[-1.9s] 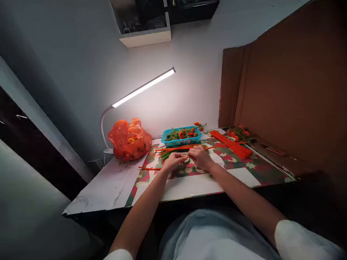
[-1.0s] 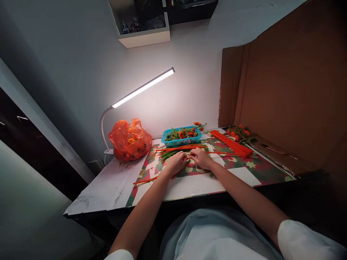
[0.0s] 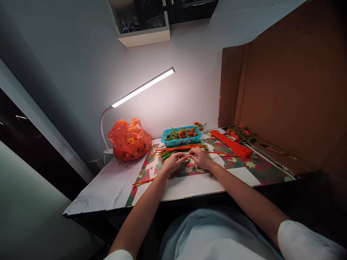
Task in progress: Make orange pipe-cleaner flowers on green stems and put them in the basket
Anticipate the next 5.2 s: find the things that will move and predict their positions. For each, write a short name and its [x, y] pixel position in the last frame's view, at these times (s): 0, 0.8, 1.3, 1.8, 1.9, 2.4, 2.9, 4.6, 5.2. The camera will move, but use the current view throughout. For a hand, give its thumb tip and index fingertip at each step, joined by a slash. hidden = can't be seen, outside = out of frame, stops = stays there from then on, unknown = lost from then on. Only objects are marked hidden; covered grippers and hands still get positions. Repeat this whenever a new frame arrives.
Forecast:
long orange pipe cleaner: [188, 156] [187, 155] [187, 151] [188, 151] [188, 152] [189, 152] [189, 153] [193, 146] [190, 155]
left hand: [187, 157]/[187, 161] [187, 157]/[186, 163] [185, 154]/[185, 157] [186, 155]/[187, 157] [186, 155]/[186, 157] [186, 155]/[185, 158] [186, 156]/[184, 161] [174, 150]/[173, 156] [183, 153]/[183, 158]
right hand: [189, 155]/[190, 158] [189, 155]/[189, 158] [193, 150]/[191, 149] [189, 152]/[190, 155] [188, 152]/[190, 155] [188, 154]/[189, 157] [189, 155]/[189, 157] [212, 137]/[212, 142] [188, 156]/[185, 156]

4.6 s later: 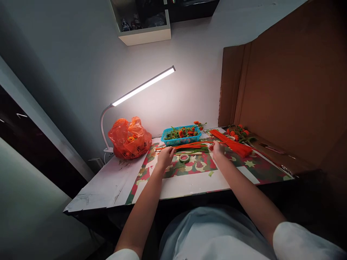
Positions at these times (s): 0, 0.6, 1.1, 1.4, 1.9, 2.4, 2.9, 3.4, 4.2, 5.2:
long orange pipe cleaner: [192, 145] [190, 154] [217, 156] [217, 156] [220, 152] [220, 157] [220, 157] [220, 157] [228, 159] [234, 158]
thin wooden stick: [190, 153] [190, 153] [190, 153] [190, 153] [185, 151] [185, 142] [185, 141] [186, 142] [194, 156] [186, 156]
small tape roll: [184, 158] [184, 158] [180, 158] [171, 156] hidden hidden hidden hidden hidden hidden
left hand: [174, 149]/[173, 154] [183, 152]/[183, 157] [183, 163]/[183, 161] [172, 158]/[173, 155] [182, 153]/[181, 157] [182, 152]/[180, 151] [182, 148]/[179, 152] [182, 148]/[179, 152] [184, 156]/[181, 157] [186, 157]/[182, 158]
right hand: [212, 136]/[212, 142] [188, 155]/[185, 154] [194, 154]/[194, 155] [197, 155]/[196, 157] [194, 149]/[193, 148] [190, 155]/[190, 161] [190, 157]/[190, 162] [189, 158]/[189, 162] [191, 162]/[192, 164] [187, 156]/[187, 158]

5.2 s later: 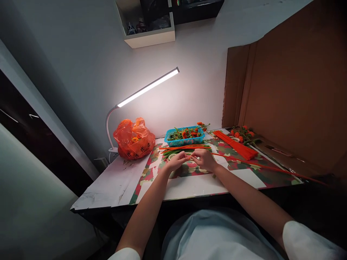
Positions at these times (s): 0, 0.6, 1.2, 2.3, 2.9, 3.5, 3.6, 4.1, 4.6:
thin wooden stick: [190, 157] [191, 155] [195, 143] [192, 154] [196, 148] [202, 158] [202, 161] [198, 166] [192, 158]
left hand: [189, 158]/[185, 160] [187, 154]/[186, 157] [187, 150]/[183, 154] [191, 156]/[190, 160] [191, 153]/[190, 156] [192, 159]/[191, 166] [191, 160]/[189, 167] [189, 164]/[187, 170] [190, 158]/[189, 164]

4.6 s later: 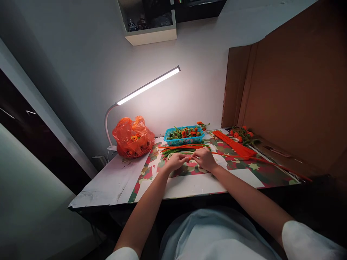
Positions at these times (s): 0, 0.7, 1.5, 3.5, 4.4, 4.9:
long orange pipe cleaner: [239, 157] [238, 162] [238, 165] [233, 159] [231, 156] [228, 157]
thin wooden stick: [191, 157] [194, 147] [201, 161] [192, 146] [190, 154] hidden
left hand: [189, 157]/[188, 164] [186, 149]/[186, 155] [190, 156]/[185, 163] [183, 146]/[183, 155] [188, 153]/[186, 162] unknown
right hand: [191, 156]/[193, 159] [190, 153]/[187, 154] [191, 160]/[193, 163] [189, 154]/[186, 153] [193, 153]/[195, 156] [190, 153]/[188, 153]

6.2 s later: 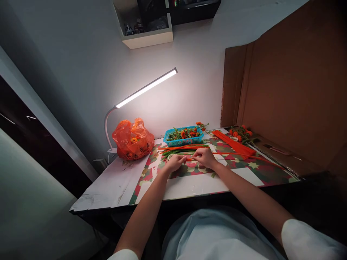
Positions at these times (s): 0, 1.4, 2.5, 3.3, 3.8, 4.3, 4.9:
long orange pipe cleaner: [223, 154] [227, 161] [217, 149] [218, 154] [221, 160] [220, 155] [216, 152]
thin wooden stick: [191, 158] [199, 162] [191, 154] [192, 149] [197, 163] [194, 157] [190, 150]
left hand: [188, 157]/[184, 165] [190, 158]/[183, 165] [188, 152]/[181, 161] [184, 149]/[176, 158] [190, 159]/[179, 163] unknown
right hand: [192, 158]/[193, 158] [191, 161]/[193, 163] [190, 153]/[192, 157] [188, 154]/[187, 154] [190, 160]/[193, 162] [191, 154]/[194, 157] [189, 153]/[188, 155]

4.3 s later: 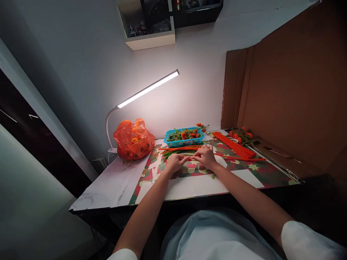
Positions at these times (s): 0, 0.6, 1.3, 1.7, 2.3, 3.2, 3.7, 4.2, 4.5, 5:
thin wooden stick: [194, 158] [190, 151] [195, 161] [195, 161] [196, 161] [196, 161] [195, 162] [190, 156] [190, 149] [192, 153]
right hand: [191, 155]/[194, 158] [190, 154]/[188, 156] [190, 159]/[195, 161] [191, 157]/[196, 159] [193, 156]/[197, 158] [192, 156]/[197, 158] [192, 156]/[197, 158] [191, 157]/[192, 160] [189, 157]/[187, 159] [190, 158]/[193, 163]

